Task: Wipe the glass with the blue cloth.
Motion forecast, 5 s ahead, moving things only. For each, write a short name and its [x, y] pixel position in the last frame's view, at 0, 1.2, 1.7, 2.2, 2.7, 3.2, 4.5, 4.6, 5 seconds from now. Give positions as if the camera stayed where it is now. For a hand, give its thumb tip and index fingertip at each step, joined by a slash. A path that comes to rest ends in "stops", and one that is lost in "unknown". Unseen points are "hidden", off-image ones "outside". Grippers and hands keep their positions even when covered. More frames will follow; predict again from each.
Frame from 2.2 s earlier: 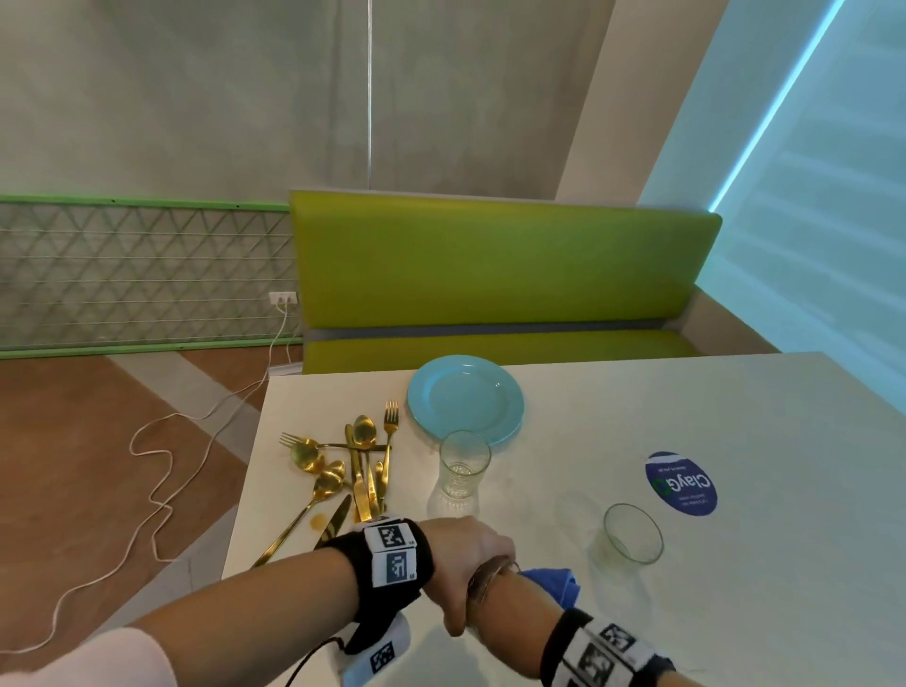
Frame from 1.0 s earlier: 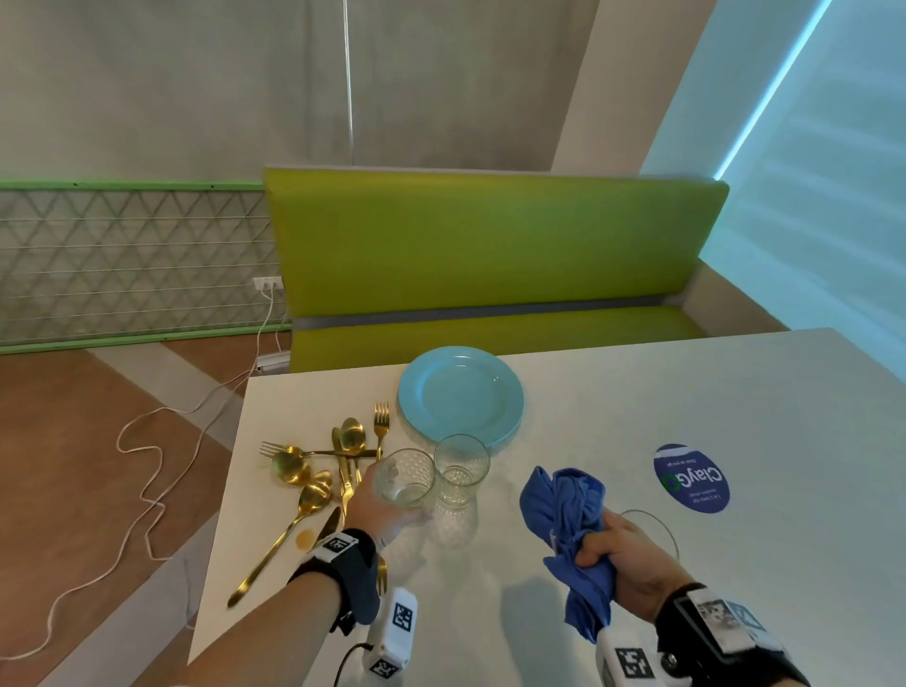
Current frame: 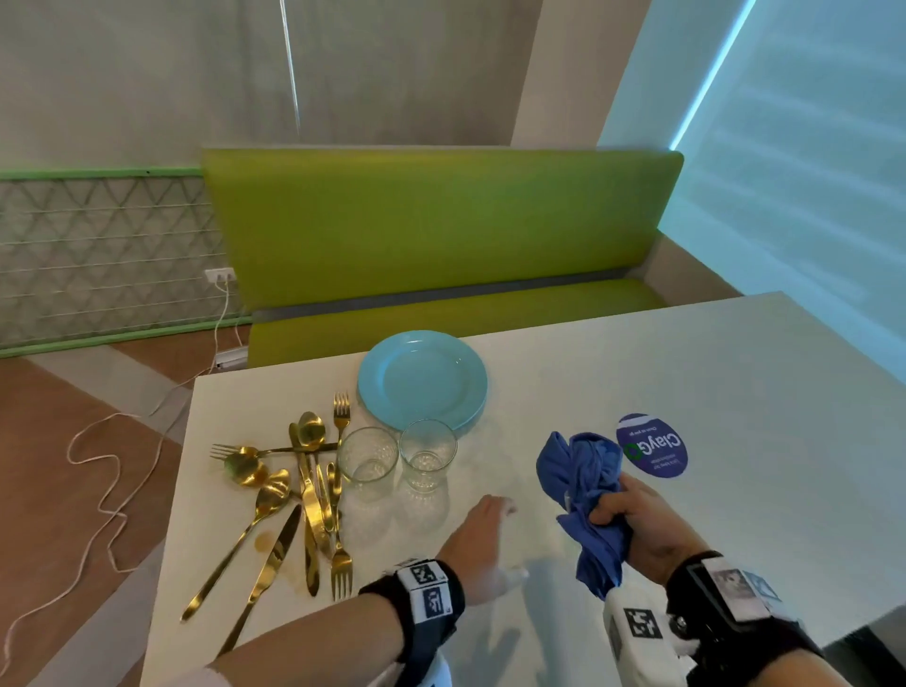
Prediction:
blue cloth: [585, 503] [546, 568] [504, 606] [523, 547] [438, 556] [481, 497] [528, 527] [524, 529] [515, 526]
clear drinking glass: hidden [552, 567] [487, 550] [458, 567] [429, 499] [386, 489] [409, 518] stops
left hand: [533, 562]/[514, 499] [536, 608]/[559, 549] [469, 590]/[494, 521] [431, 609]/[463, 539] [448, 510]/[428, 452] [423, 534]/[383, 441] [445, 549]/[380, 499] [444, 547]/[376, 503] [300, 566]/[268, 549]
right hand: [597, 521]/[565, 480] [579, 672]/[561, 614] [501, 608]/[478, 581] [464, 589]/[442, 566] [424, 537]/[399, 498] [479, 514]/[450, 471] [514, 487]/[509, 492] [509, 490]/[505, 494] [498, 488]/[499, 502]

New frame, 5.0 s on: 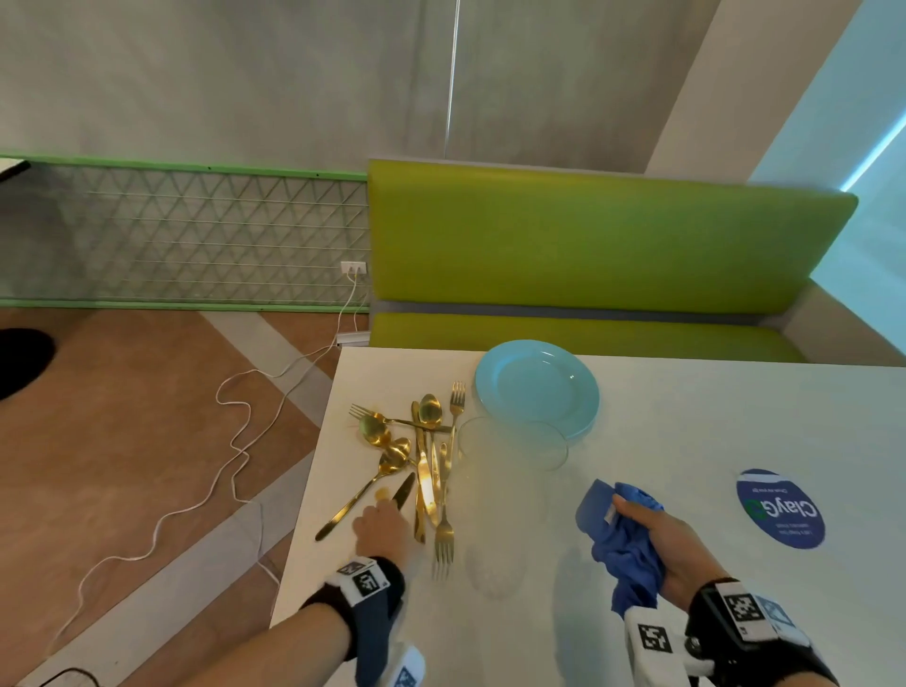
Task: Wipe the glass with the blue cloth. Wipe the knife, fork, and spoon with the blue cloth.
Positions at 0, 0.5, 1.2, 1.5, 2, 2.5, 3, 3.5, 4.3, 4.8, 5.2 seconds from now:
blue cloth: [623, 541] [605, 569] [602, 624] [543, 640] [536, 624] [519, 595] [572, 563] [573, 600] [551, 596] [640, 614] [518, 650]
gold table knife: [402, 494] [318, 560] [286, 683] hidden hidden outside outside outside outside outside outside
left hand: [413, 523]/[387, 501] [353, 551]/[348, 546] [362, 559]/[356, 565] [470, 613]/[477, 615] outside [478, 633]/[478, 650] [472, 603]/[473, 614] [494, 614]/[495, 633] [518, 643]/[522, 657] [446, 673]/[452, 683] [485, 648]/[479, 650]
right hand: [610, 501]/[609, 513] [601, 526]/[598, 540] [608, 587]/[589, 579] [565, 592]/[530, 565] [542, 592]/[541, 600] [522, 574]/[521, 555] [566, 584]/[563, 539] [591, 558]/[572, 541] [555, 582]/[558, 557] [670, 576]/[682, 567] [534, 617]/[533, 603]

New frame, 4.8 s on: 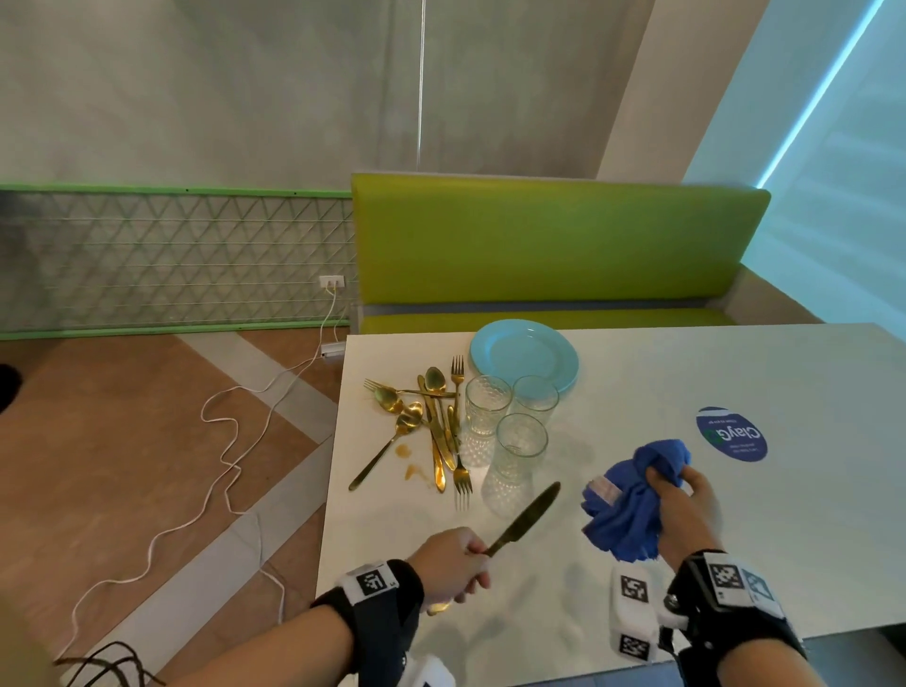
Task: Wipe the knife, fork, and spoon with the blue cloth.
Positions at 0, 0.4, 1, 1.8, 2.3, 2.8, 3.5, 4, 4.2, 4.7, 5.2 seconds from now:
blue cloth: [631, 501] [540, 534] [556, 517] [567, 602] [598, 554] [601, 560] [595, 563] [569, 460] [568, 458] [602, 483] [598, 504]
gold table knife: [495, 547] [521, 510] [561, 474] [495, 485] [462, 541] [476, 531] stops
large gold spoon: [389, 443] [389, 443] [389, 443] [389, 443] [389, 443] [389, 443] [389, 449] [512, 441] [539, 458] [570, 485] [586, 487]
left hand: [486, 556]/[492, 559] [514, 532]/[511, 531] [542, 558]/[546, 551] [503, 492]/[498, 496] [455, 549]/[448, 549] [456, 520]/[449, 503] [373, 460]/[366, 469] [499, 454]/[503, 463] [532, 472]/[535, 498] [551, 503]/[554, 523] [563, 500]/[567, 522]
right hand: [651, 466]/[659, 462] [550, 508]/[548, 497] [540, 505]/[555, 495] [560, 584]/[571, 557] [587, 524]/[604, 506] [593, 528]/[604, 512] [618, 523]/[596, 521] [597, 424]/[569, 427] [550, 442]/[550, 436] [598, 443]/[603, 465] [612, 460]/[585, 463]

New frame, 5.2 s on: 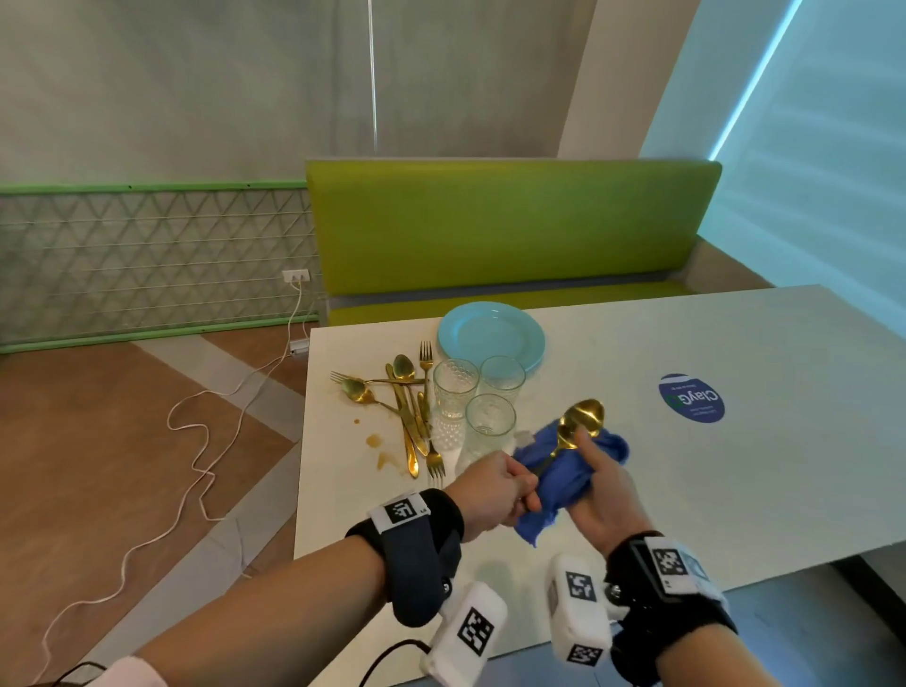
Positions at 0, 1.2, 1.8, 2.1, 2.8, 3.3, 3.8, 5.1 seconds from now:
blue cloth: [563, 475] [537, 416] [522, 426] [546, 419] [517, 497] [503, 532] [548, 502] [603, 468]
large gold spoon: [549, 459] [522, 466] [526, 434] [541, 442] [514, 431] [485, 448] [431, 536] [465, 565]
left hand: [529, 473]/[533, 494] [518, 458]/[517, 462] [518, 460]/[519, 464] [522, 480]/[526, 486] [507, 440]/[513, 442] [498, 455]/[499, 461] [448, 536]/[438, 535] [393, 385]/[399, 387]
right hand: [574, 431]/[549, 436] [553, 412]/[536, 398] [531, 423]/[520, 422] [558, 412]/[550, 411] [526, 475]/[510, 473] [502, 513]/[500, 513] [554, 474]/[543, 475] [613, 440]/[595, 447]

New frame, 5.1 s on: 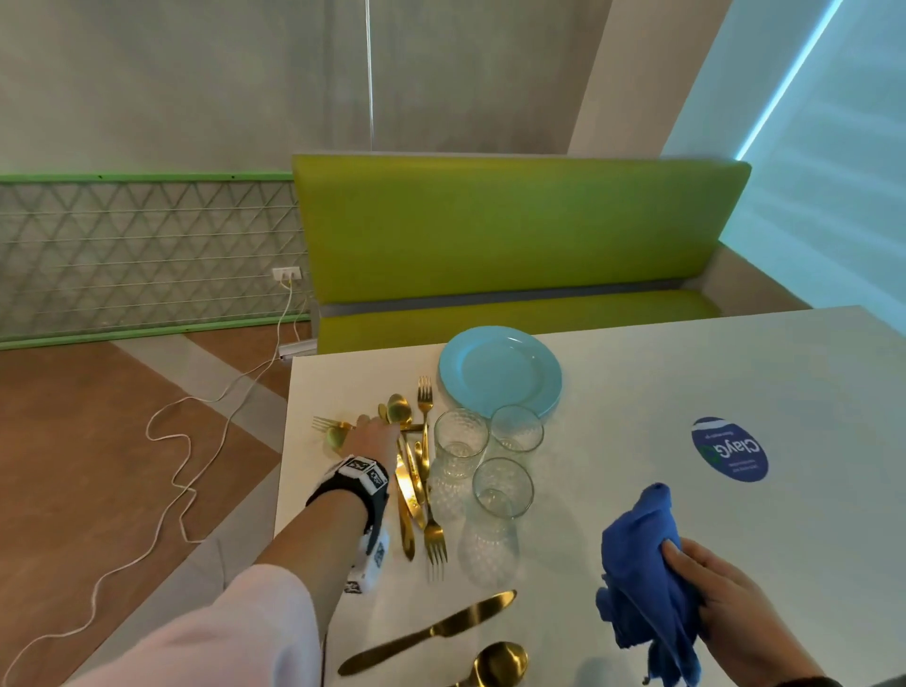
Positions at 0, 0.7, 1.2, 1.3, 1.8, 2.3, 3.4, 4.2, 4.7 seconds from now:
blue cloth: [648, 584] [651, 590] [662, 607] [660, 607] [574, 523] [472, 521] [486, 499] [484, 595] [466, 634]
gold table knife: [403, 477] [403, 483] [405, 493] [424, 491] [447, 497] [437, 655] [480, 546] [472, 504] [425, 521]
left hand: [386, 438]/[393, 437] [393, 455]/[396, 454] [401, 469]/[411, 470] [404, 465]/[403, 474] [452, 487]/[451, 488] [457, 607]/[456, 616] [483, 583]/[488, 579] [451, 596]/[448, 586] [436, 513]/[439, 525]
right hand: [661, 546]/[637, 552] [648, 564]/[641, 570] [674, 583]/[659, 588] [673, 578]/[655, 582] [610, 490]/[575, 479] [485, 497]/[481, 514] [484, 482]/[476, 482] [475, 570]/[477, 560] [447, 604]/[452, 590]

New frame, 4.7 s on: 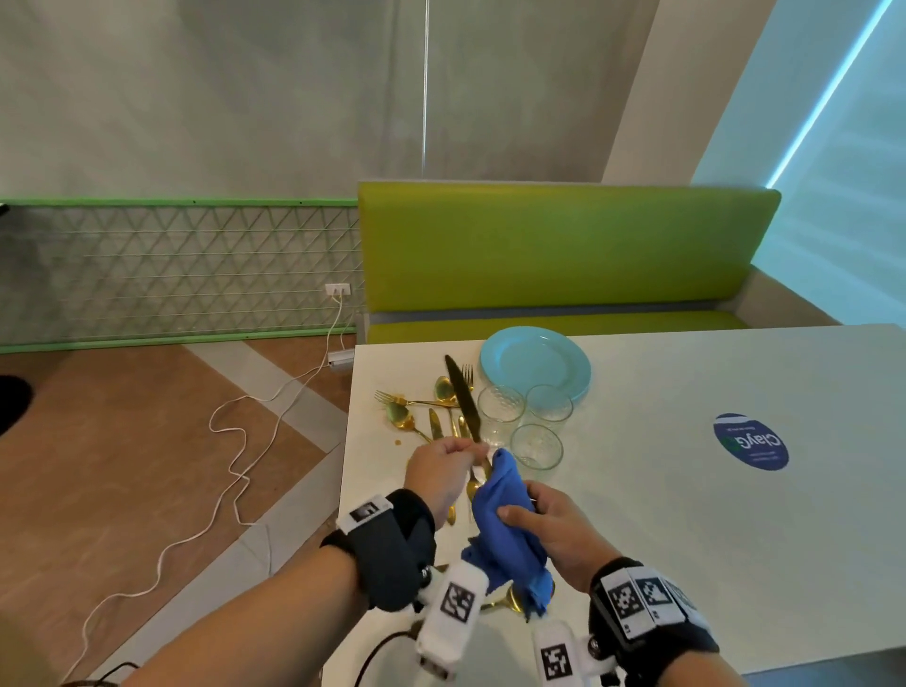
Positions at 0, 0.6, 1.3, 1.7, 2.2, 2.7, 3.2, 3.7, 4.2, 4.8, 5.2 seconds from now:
blue cloth: [507, 534] [592, 500] [620, 503] [644, 500] [587, 458] [470, 427] [424, 408] [446, 406] [448, 410] [445, 461] [444, 495]
gold table knife: [477, 439] [474, 578] [477, 585] stops
gold spoon: [418, 432] [418, 432] [418, 432] [422, 421] [422, 433] [401, 444] [414, 461] [422, 455] [426, 441] [437, 395] [428, 417]
left hand: [485, 441]/[487, 448] [458, 589]/[455, 576] [444, 462]/[430, 464] [429, 443]/[413, 440] [426, 449]/[417, 454] [410, 453]/[411, 457] [431, 450]/[432, 462] [440, 458]/[442, 464] [439, 446]/[445, 458] [441, 495]/[437, 498] [430, 444]/[444, 451]
right hand: [492, 509]/[495, 503] [593, 465]/[592, 465] [622, 472]/[619, 473] [642, 475]/[637, 475] [613, 421]/[585, 431] [495, 400]/[478, 398] [431, 404]/[436, 393] [451, 397]/[454, 382] [448, 400]/[449, 409] [433, 457]/[439, 455] [434, 484]/[440, 476]

